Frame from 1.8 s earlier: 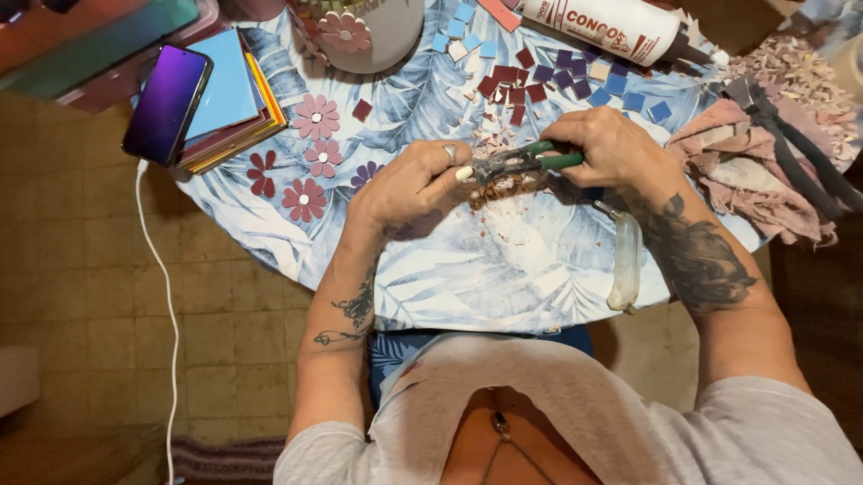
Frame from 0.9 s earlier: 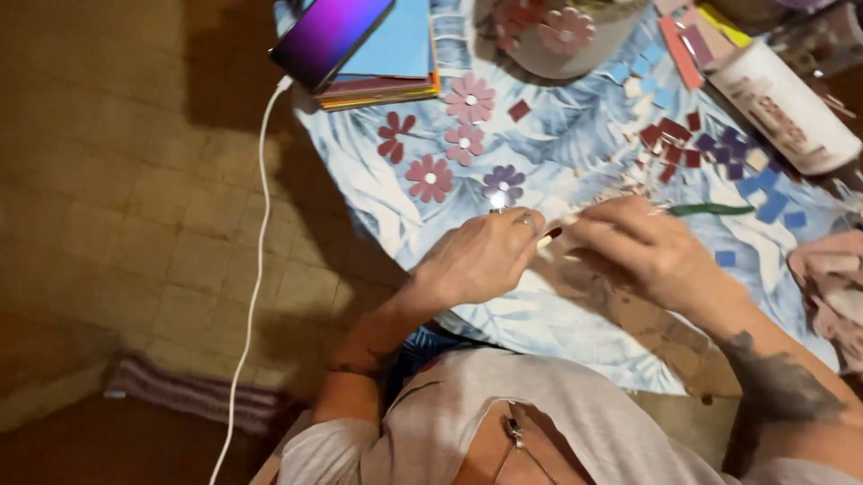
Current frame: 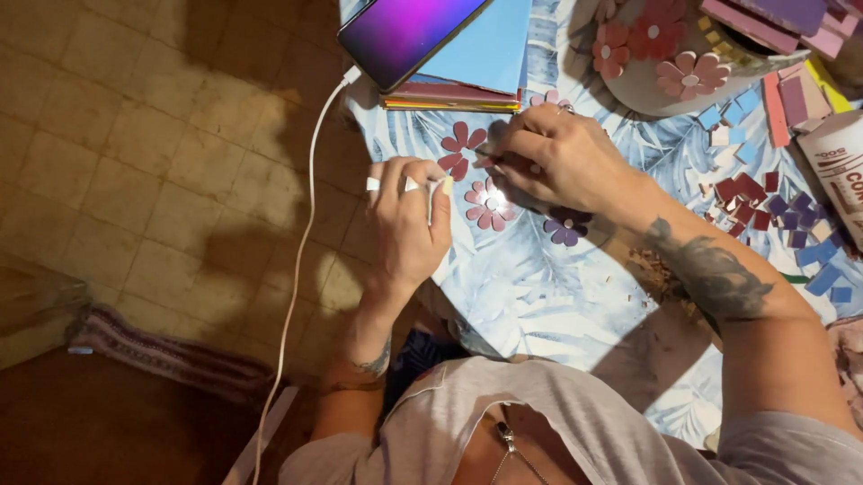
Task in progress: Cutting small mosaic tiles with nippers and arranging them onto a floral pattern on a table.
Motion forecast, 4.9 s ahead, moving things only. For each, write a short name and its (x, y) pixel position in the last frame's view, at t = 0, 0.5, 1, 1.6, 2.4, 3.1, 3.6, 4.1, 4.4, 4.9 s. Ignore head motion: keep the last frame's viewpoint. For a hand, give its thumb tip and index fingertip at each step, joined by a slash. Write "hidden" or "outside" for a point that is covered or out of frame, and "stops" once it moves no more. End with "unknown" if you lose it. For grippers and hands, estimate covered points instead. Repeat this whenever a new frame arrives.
green-handled tile nippers: (790, 280) (790, 280) (790, 280) (790, 280) (790, 280) (752, 310) (843, 308) outside (837, 281) (801, 229)
dark red square tile: (610, 147) (610, 147) (610, 147) (610, 147) (610, 147) hidden hidden hidden (778, 235) (820, 249)
left hand: (443, 183)/(439, 179) (420, 170)/(427, 158) (421, 171)/(427, 154) (418, 173)/(418, 152) (568, 266)/(665, 246) (606, 151)/(615, 129) (734, 253)/(744, 242) (765, 323)/(787, 331) (751, 221)/(773, 207) (783, 249)/(805, 218)
right hand: (499, 166)/(504, 154) (487, 163)/(493, 150) (489, 161)/(496, 148) (494, 164)/(501, 145) (632, 352)/(667, 277) (758, 360)/(787, 360) outside/(859, 353) outside/(856, 312) (812, 310)/outside (800, 263)/(822, 232)

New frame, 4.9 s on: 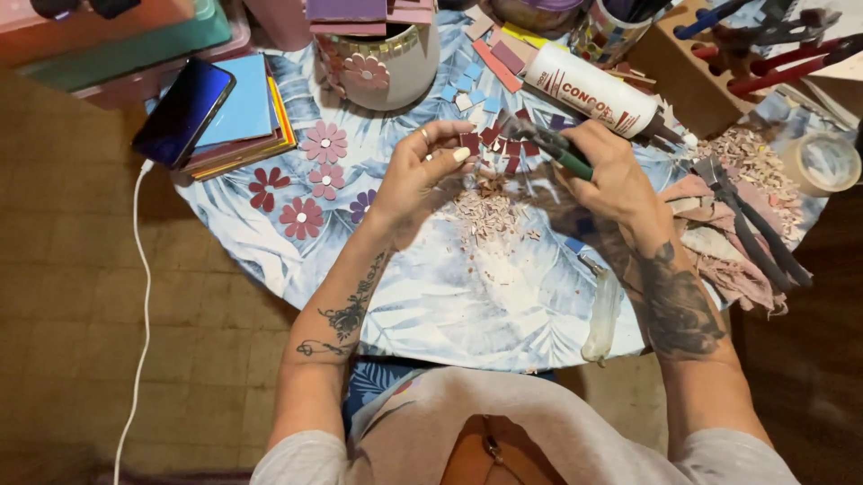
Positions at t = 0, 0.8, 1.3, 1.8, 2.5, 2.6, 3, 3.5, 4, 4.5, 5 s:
green-handled tile nippers: (553, 144) (529, 174) stops
dark red square tile: (469, 141) (476, 156) (477, 161) stops
left hand: (462, 154)/(471, 127) (474, 164)/(473, 148) (474, 169)/(475, 152) (477, 174)/(479, 157) (473, 161)/(477, 147) (469, 160)/(472, 147) (470, 162)/(473, 149) (461, 161)/(464, 145) (469, 163)/(472, 151) stops
right hand: (563, 170)/(559, 139) (552, 192)/(547, 163) (553, 190)/(549, 167) (551, 187)/(548, 169) (548, 184)/(547, 164) (548, 186)/(547, 163) (547, 188)/(545, 162) (544, 183)/(544, 168) (545, 184)/(545, 166) stops

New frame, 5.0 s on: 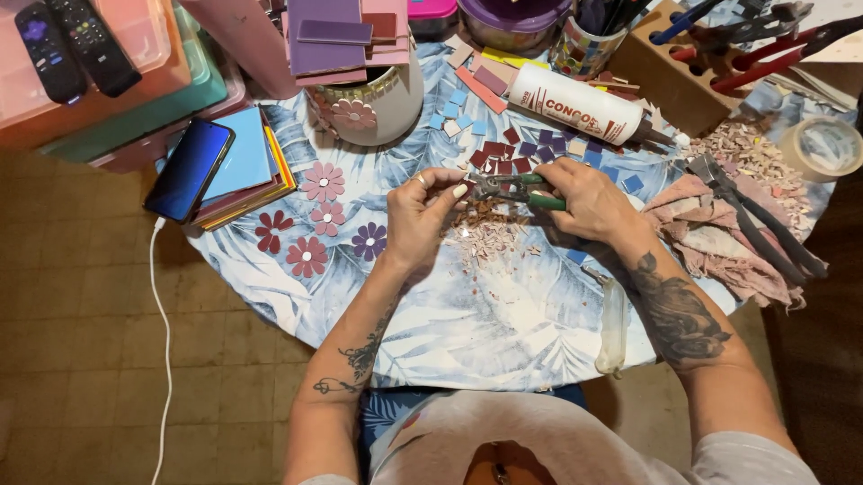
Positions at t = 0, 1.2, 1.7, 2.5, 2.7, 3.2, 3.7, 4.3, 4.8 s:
dark red square tile: (468, 185) (470, 186) (469, 192) (471, 195) (471, 196) (471, 197) (473, 199) stops
left hand: (461, 191)/(464, 175) (462, 189)/(467, 175) (462, 200)/(469, 184) (460, 200)/(470, 191) (461, 201)/(470, 192) (463, 204)/(470, 195) (461, 202)/(468, 192) (459, 204)/(469, 197) (464, 208)/(471, 200)

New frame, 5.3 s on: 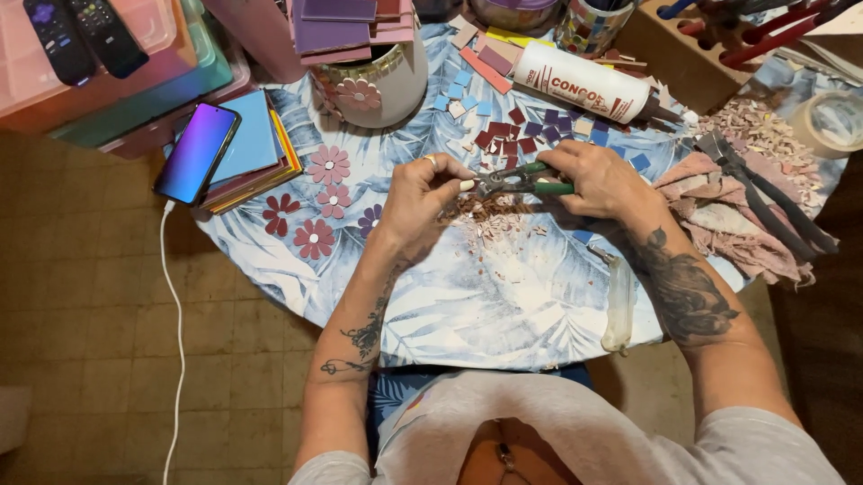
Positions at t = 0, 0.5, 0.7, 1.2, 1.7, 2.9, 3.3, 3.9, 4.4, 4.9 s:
dark red square tile: (476, 181) (465, 162) (466, 160) (469, 161) (465, 159) (476, 167) stops
left hand: (466, 188)/(473, 180) (461, 167)/(459, 149) (461, 165)/(456, 151) (463, 164)/(459, 152) (460, 162)/(455, 149) (468, 169)/(468, 156) (463, 169)/(465, 154) (458, 160)/(464, 156) (465, 168)/(464, 182) (461, 168)/(465, 189)

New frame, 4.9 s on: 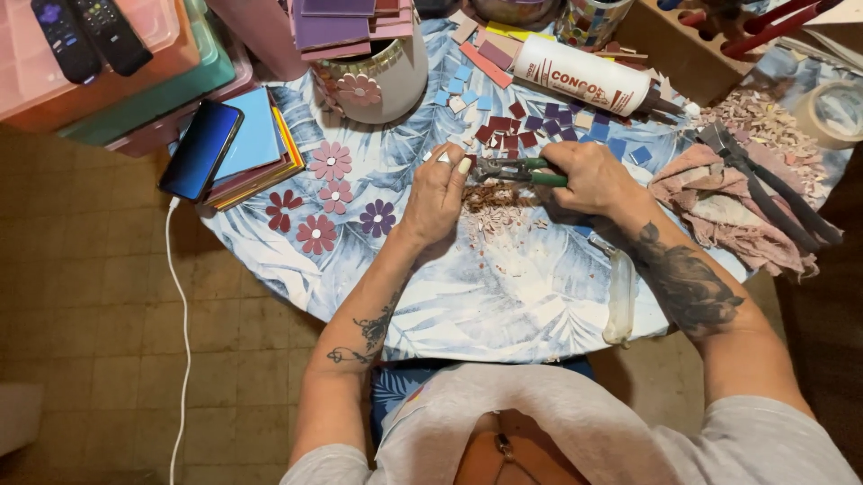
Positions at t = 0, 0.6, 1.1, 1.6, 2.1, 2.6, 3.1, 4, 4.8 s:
right hand: (540, 176)/(545, 171) (541, 183)/(538, 158) (538, 179)/(544, 171) (539, 184)/(535, 160) (537, 186)/(534, 160) (537, 185)/(535, 159) (542, 179)/(550, 171) (539, 176)/(534, 157) (535, 180)/(534, 162)

